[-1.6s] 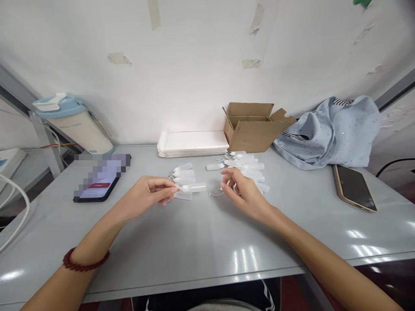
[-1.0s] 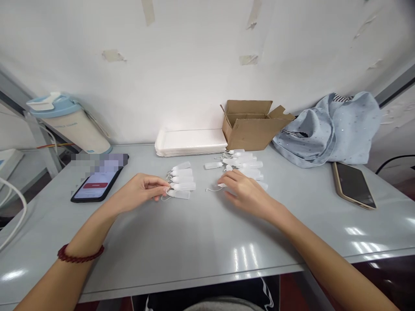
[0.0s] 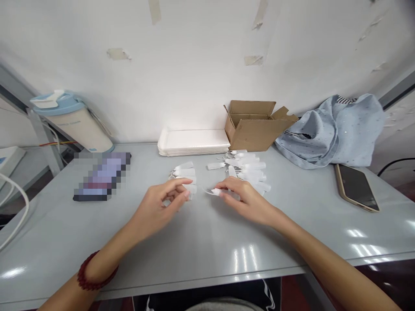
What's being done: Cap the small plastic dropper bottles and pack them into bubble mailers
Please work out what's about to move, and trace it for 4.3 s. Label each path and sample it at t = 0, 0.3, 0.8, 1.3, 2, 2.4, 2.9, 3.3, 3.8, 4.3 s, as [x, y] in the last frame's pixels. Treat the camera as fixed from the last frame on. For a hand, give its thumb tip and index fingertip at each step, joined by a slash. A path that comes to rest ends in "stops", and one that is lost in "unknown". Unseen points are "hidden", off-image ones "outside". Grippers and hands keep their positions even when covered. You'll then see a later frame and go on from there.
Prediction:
small white plastic dropper bottle: [221, 193] [221, 198] [220, 204] [217, 205] [215, 207] [215, 207] [213, 211] [214, 208] [214, 210] [213, 206]
left hand: [188, 193]/[191, 184] [198, 202]/[202, 198] [203, 200]/[198, 216] [203, 200]/[198, 216] [204, 200]/[198, 215] [204, 204]/[198, 218] [205, 208]/[200, 222] [198, 195]/[204, 211] [205, 207]/[202, 220] [204, 206]/[202, 220]
right hand: [222, 193]/[213, 193] [223, 193]/[214, 201] [216, 195]/[213, 201] [212, 197]/[211, 204] [211, 199]/[210, 202] [210, 200]/[210, 201] [209, 204]/[208, 204] [211, 199]/[209, 199] stops

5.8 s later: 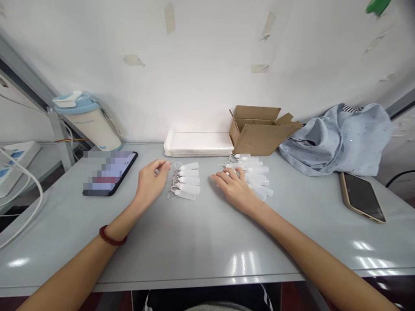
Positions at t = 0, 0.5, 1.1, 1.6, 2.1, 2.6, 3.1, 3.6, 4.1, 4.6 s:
small white plastic dropper bottle: [222, 174] [230, 171] [222, 181] [220, 183] [220, 183] [219, 185] [218, 188] [214, 193] stops
left hand: [169, 164]/[171, 167] [184, 176]/[184, 169] [196, 185]/[200, 188] [201, 192]/[205, 197] [201, 192]/[205, 198] [201, 193]/[204, 198] [201, 194]/[204, 201] [199, 196]/[202, 203] [199, 195]/[201, 199] [198, 197]/[200, 203]
right hand: [223, 182]/[212, 178] [239, 168]/[234, 165] [232, 173]/[228, 174] [229, 176]/[227, 178] [229, 176]/[226, 178] [227, 179]/[226, 180] [226, 183]/[226, 184] [220, 191]/[221, 192] [223, 184]/[224, 186] [220, 189]/[217, 193]

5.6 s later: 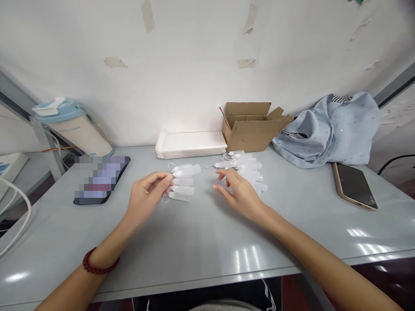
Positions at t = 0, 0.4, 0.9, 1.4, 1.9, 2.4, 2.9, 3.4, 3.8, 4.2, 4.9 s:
small white plastic dropper bottle: hidden hidden [230, 174] [223, 176] [216, 180] [214, 185] [210, 190] [209, 190] [209, 191] [209, 193] [208, 197]
small white plastic dropper bottle: [222, 164] [222, 164] [222, 164] [211, 173] [198, 174] stops
left hand: [172, 178]/[173, 184] [169, 173]/[170, 179] [164, 170]/[166, 172] [173, 184]/[177, 180] [190, 197]/[195, 189] [189, 194]/[192, 199] [191, 197]/[196, 202] [190, 196]/[195, 203] [190, 197]/[195, 203] [191, 198]/[196, 205] [193, 203]/[196, 208]
right hand: [216, 186]/[214, 174] [226, 179]/[229, 176] [222, 183]/[225, 183] [225, 174]/[223, 176] [224, 174]/[221, 179] [221, 179]/[219, 184] [215, 186]/[214, 190] [215, 187]/[215, 190] [214, 186]/[214, 190] [212, 191]/[213, 194] [211, 194]/[210, 198]

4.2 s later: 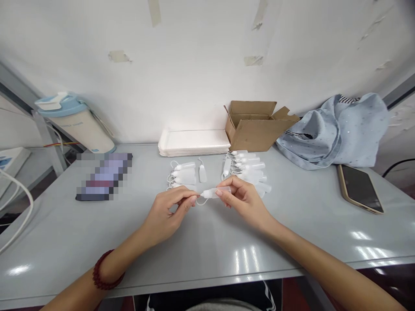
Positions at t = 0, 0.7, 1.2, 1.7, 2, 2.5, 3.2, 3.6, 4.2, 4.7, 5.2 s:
small white plastic dropper bottle: [213, 193] [212, 196] [211, 196] [210, 198] [191, 182] [184, 183] [190, 188] stops
small white plastic dropper bottle: [202, 174] [202, 174] [202, 174] [202, 174] [202, 174] [202, 174] [211, 184] [216, 184] [215, 187] [215, 189] [214, 191]
left hand: [194, 197]/[199, 204] [197, 202]/[199, 207] [194, 197]/[195, 207] [194, 199]/[193, 210] [172, 177]/[171, 186] [175, 179]/[168, 191] [165, 172]/[165, 179] [173, 175]/[173, 184] [190, 190]/[193, 185] [193, 193]/[193, 191] [197, 195]/[199, 201]
right hand: [216, 191]/[217, 194] [215, 193]/[214, 197] [214, 194]/[213, 197] [212, 199]/[211, 201] [200, 216]/[198, 190] [197, 215]/[197, 188] [214, 192]/[212, 189] [222, 190]/[214, 185] [221, 181]/[218, 186] [220, 183]/[218, 190] [220, 183]/[217, 192]

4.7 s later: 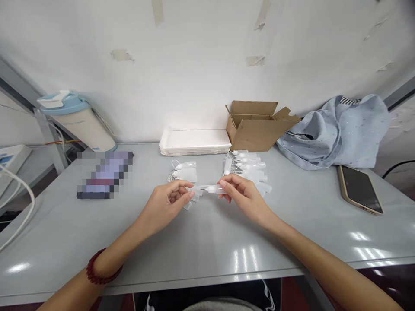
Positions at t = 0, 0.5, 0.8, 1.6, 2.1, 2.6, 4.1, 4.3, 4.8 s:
small white plastic dropper bottle: [217, 188] [215, 190] [215, 191] [214, 198] [212, 200] [213, 195] [192, 186] stops
left hand: [194, 192]/[194, 190] [198, 194]/[200, 200] [197, 194]/[199, 200] [198, 200]/[200, 208] [199, 202]/[199, 212] [195, 192]/[197, 208] [175, 178]/[175, 185] [171, 173]/[170, 184] [175, 176]/[174, 186]
right hand: [221, 182]/[219, 189] [221, 182]/[218, 192] [220, 183]/[217, 192] [217, 192]/[215, 199] [216, 194]/[213, 200] [220, 190]/[216, 195] [245, 177]/[224, 170] [244, 174]/[224, 169] [234, 173]/[223, 172]

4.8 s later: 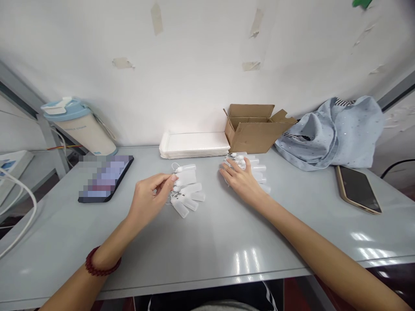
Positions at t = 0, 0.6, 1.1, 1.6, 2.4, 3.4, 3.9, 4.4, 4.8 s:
small white plastic dropper bottle: [227, 169] [220, 180] [215, 194] [213, 197] [212, 203] [202, 188] [189, 182] stops
left hand: [174, 179]/[174, 188] [200, 201]/[203, 194] [198, 196]/[199, 204] [197, 195]/[198, 210] [200, 201]/[199, 216] [186, 186]/[184, 199] [180, 182]/[175, 196] [173, 181]/[172, 186] [174, 179]/[172, 184]
right hand: [233, 174]/[222, 174] [224, 188]/[210, 177] [217, 197]/[208, 191] [217, 202]/[207, 196] [216, 207]/[205, 202] [217, 199]/[213, 182] [246, 172]/[241, 170] [258, 170]/[249, 166] [254, 169]/[251, 166]

